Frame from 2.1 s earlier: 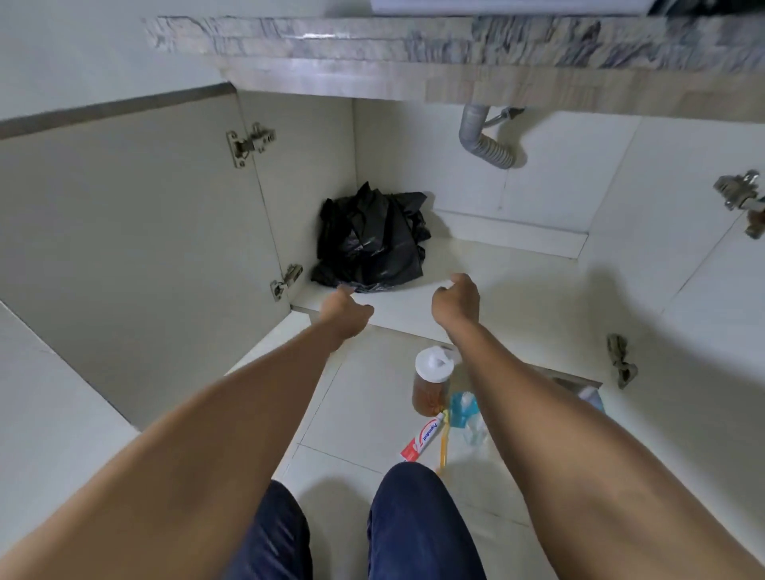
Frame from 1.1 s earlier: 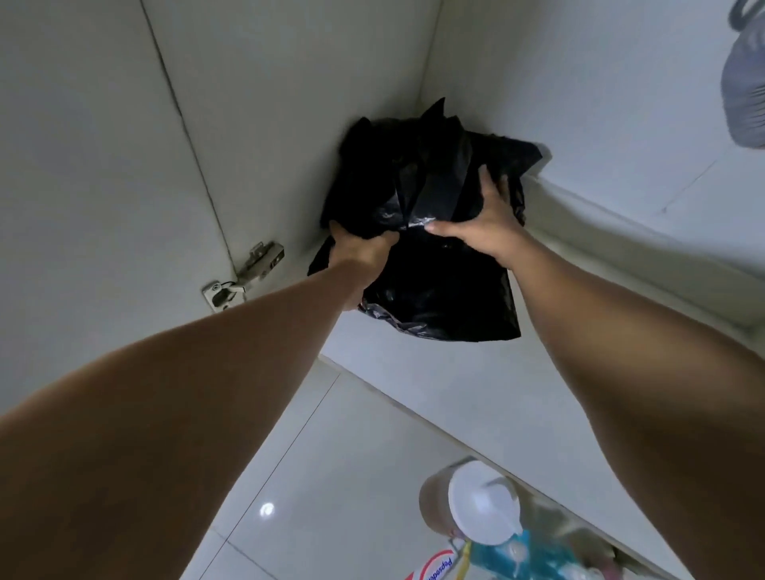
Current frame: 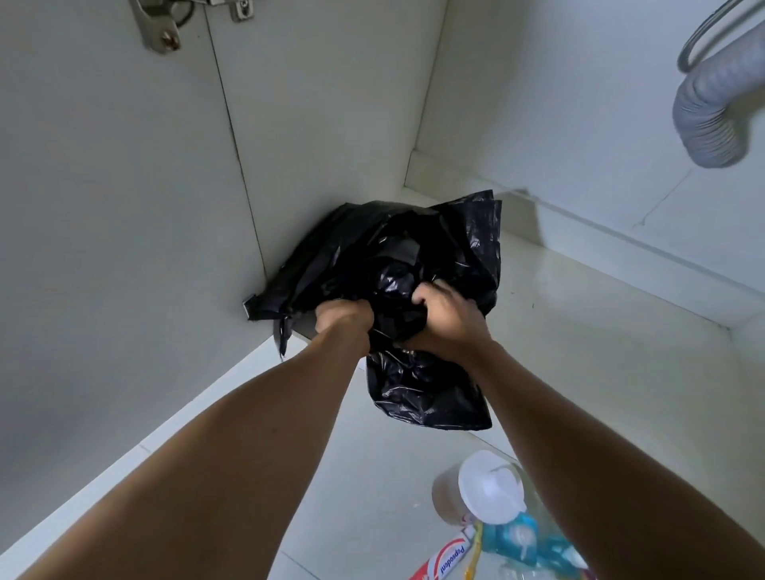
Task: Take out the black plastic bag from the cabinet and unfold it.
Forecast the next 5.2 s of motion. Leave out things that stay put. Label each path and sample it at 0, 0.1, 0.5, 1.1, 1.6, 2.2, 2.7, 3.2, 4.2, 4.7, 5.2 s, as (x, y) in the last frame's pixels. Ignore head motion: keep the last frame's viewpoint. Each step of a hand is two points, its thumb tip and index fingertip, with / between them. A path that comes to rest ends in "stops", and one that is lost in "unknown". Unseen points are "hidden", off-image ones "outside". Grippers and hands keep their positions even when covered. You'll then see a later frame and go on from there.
black plastic bag: (394, 287) (391, 295) (345, 392) (308, 494) (296, 460) (292, 505) (319, 551) stops
red and white toothpaste tube: (445, 560) (445, 560) (445, 560) (445, 560) (445, 560) (445, 560) (445, 560) (445, 560) (445, 560) (431, 570) (432, 573)
right hand: (396, 338)/(413, 306) (392, 349)/(428, 267) (335, 448)/(401, 329) (299, 510)/(332, 477) (311, 462)/(340, 464) (338, 486)/(367, 467) outside outside outside/(451, 573) (428, 569)/(439, 549) outside/(456, 553)

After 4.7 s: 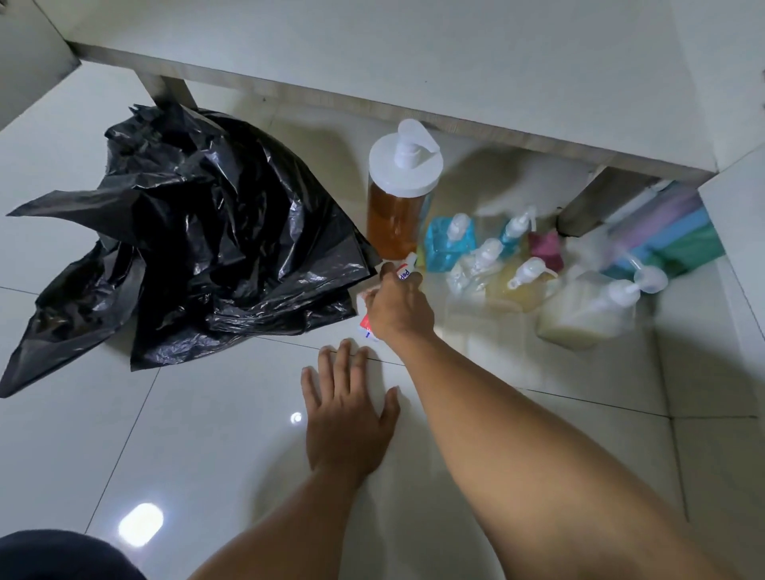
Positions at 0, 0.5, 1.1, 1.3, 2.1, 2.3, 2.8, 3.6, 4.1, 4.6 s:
red and white toothpaste tube: (382, 301) (384, 303) (386, 304) (381, 309) (403, 312) (414, 310) (454, 302) (491, 357) (480, 356) (481, 359)
yellow toothbrush: (446, 349) (446, 349) (446, 349) (446, 349) (382, 349) (390, 339) (398, 324) (474, 345) (470, 342) (466, 349)
left hand: (390, 390)/(358, 354) (389, 388)/(359, 352) (389, 388)/(374, 348) (390, 388)/(375, 352) (384, 386)/(361, 382) (381, 347)/(363, 336) (386, 356)/(379, 351) (459, 360)/(449, 336) (469, 360)/(450, 338) (444, 372)/(436, 349)
right hand: (373, 291)/(383, 275) (377, 303)/(400, 271) (388, 297)/(391, 293) (374, 294)/(394, 291) (394, 301)/(407, 287) (407, 297)/(413, 290) (458, 293)/(447, 293) (495, 354)/(492, 348) (489, 348)/(480, 340) (519, 377)/(522, 364)

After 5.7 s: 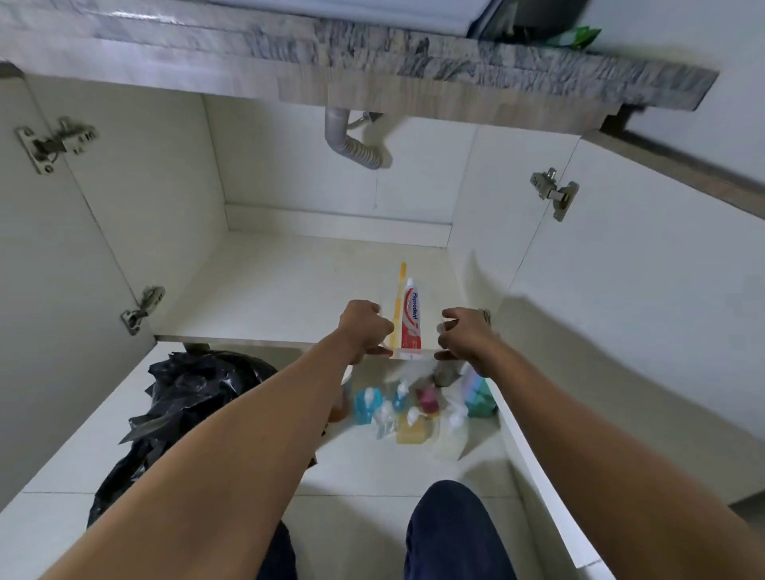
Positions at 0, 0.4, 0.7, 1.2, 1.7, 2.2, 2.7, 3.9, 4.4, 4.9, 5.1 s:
red and white toothpaste tube: (410, 317) (405, 317) (385, 296) (181, 195) outside outside outside outside outside hidden hidden
yellow toothbrush: (398, 309) (396, 308) (374, 289) (150, 187) outside outside outside outside outside hidden hidden
clear plastic container: (414, 329) (406, 323) (387, 308) (167, 194) outside outside outside outside outside hidden hidden
left hand: (390, 332)/(380, 309) (387, 329)/(380, 314) (367, 303)/(355, 292) (109, 177)/(113, 192) outside outside outside (213, 148)/(195, 132) (380, 326)/(364, 307) (356, 379)/(341, 369) (332, 387)/(322, 382)
right hand: (440, 345)/(444, 315) (431, 341)/(432, 317) (413, 314)/(413, 294) (234, 184)/(222, 173) outside outside outside (303, 149)/(308, 137) (450, 319)/(451, 307) (411, 383)/(411, 373) (376, 382)/(381, 372)

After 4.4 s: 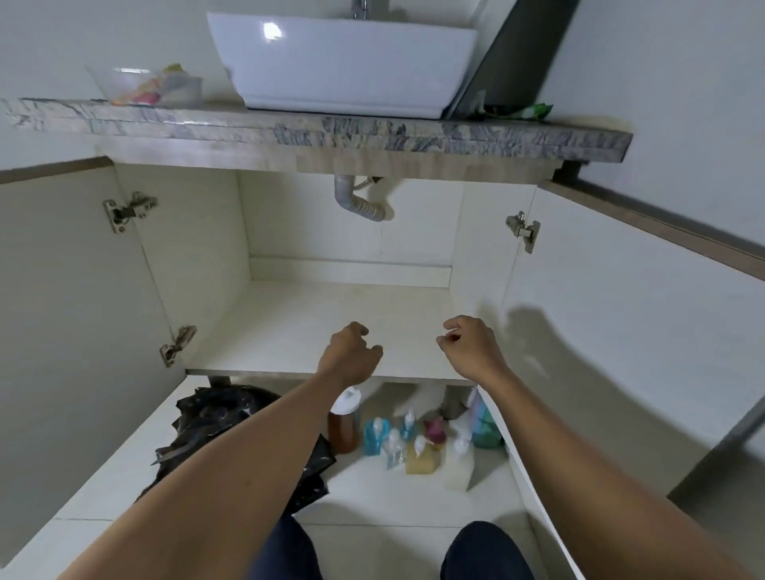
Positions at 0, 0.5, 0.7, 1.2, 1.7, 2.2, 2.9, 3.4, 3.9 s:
tall amber pump bottle: (344, 421) (344, 421) (344, 421) (341, 409) (340, 380) (397, 321) (425, 301) (433, 284) (437, 277)
left hand: (378, 344)/(365, 330) (362, 401)/(349, 394) (341, 412)/(332, 408) (336, 414)/(335, 403) (321, 360)/(326, 356) (378, 302)/(384, 300) (411, 284)/(416, 281) (396, 328)/(390, 323) (395, 327)/(389, 320)
right hand: (438, 336)/(440, 327) (412, 405)/(413, 398) (381, 408)/(386, 400) (341, 408)/(345, 392) (331, 375)/(356, 352) (380, 324)/(413, 293) (416, 298)/(441, 280) (424, 274)/(448, 261) (428, 284)/(454, 268)

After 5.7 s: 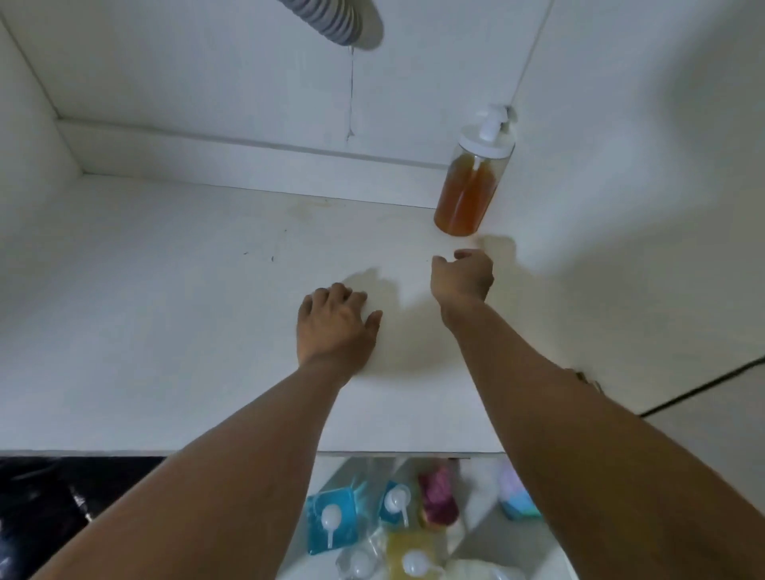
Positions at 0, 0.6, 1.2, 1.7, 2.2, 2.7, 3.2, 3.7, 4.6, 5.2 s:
cream white pump bottle: (484, 570) (484, 570) (484, 570) outside outside (511, 474) (491, 365) (497, 353) (487, 229) (489, 215)
square blue pump bottle: (331, 519) (331, 519) (331, 519) (335, 520) (297, 543) (352, 472) (371, 397) (371, 391) (385, 319) (385, 319)
left hand: (377, 309)/(362, 296) (330, 507)/(327, 462) outside/(295, 527) (320, 560)/(323, 499) outside/(282, 495) (338, 525)/(327, 408) (354, 421)/(344, 342) (403, 438)/(353, 384) (408, 348)/(366, 301) (409, 345)/(365, 298)
right hand: (443, 258)/(457, 253) (441, 522)/(429, 502) outside outside outside (484, 508)/(540, 443) (484, 394)/(504, 326) (449, 378)/(517, 361) (460, 244)/(524, 221) (497, 235)/(494, 238)

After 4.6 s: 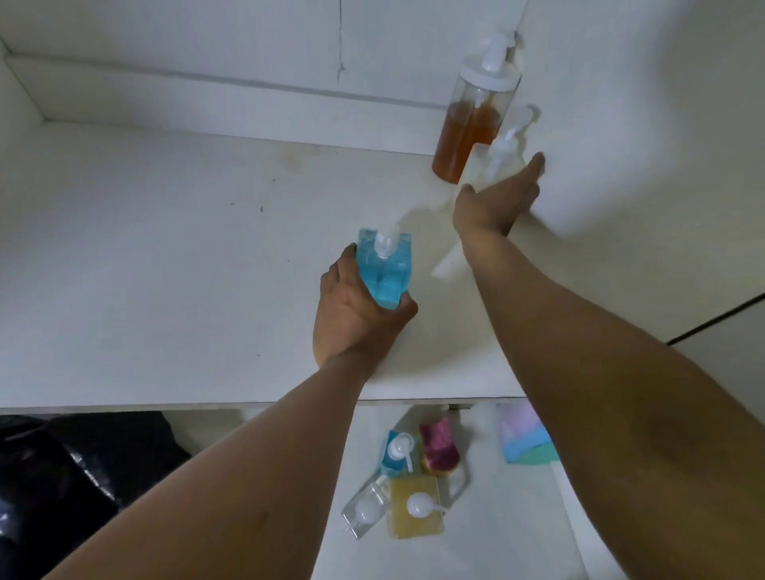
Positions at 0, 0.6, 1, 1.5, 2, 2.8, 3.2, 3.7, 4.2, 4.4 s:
cream white pump bottle: (490, 170) (493, 152) stops
square blue pump bottle: (385, 265) (385, 266) (386, 266) (421, 282) (481, 241) (479, 207) (492, 205) stops
square yellow pump bottle: (417, 506) (417, 506) (417, 506) (417, 506) (417, 506) (417, 506) (417, 506) (417, 506) (416, 505) (430, 523)
left hand: (409, 294)/(365, 247) (410, 291)/(363, 244) (410, 291)/(363, 246) (426, 301)/(391, 262) (428, 307)/(393, 287) (428, 307)/(393, 286) (412, 305)/(387, 295) (373, 547)/(351, 487) (367, 532)/(356, 488) (360, 548)/(351, 502)
right hand: (462, 187)/(530, 160) (502, 175)/(498, 179) (468, 170)/(492, 175) (392, 250)/(434, 251) (462, 216)/(499, 206) (484, 209)/(502, 169) (470, 290)/(492, 251) (408, 523)/(446, 473) (386, 535)/(428, 507) (401, 559)/(437, 525)

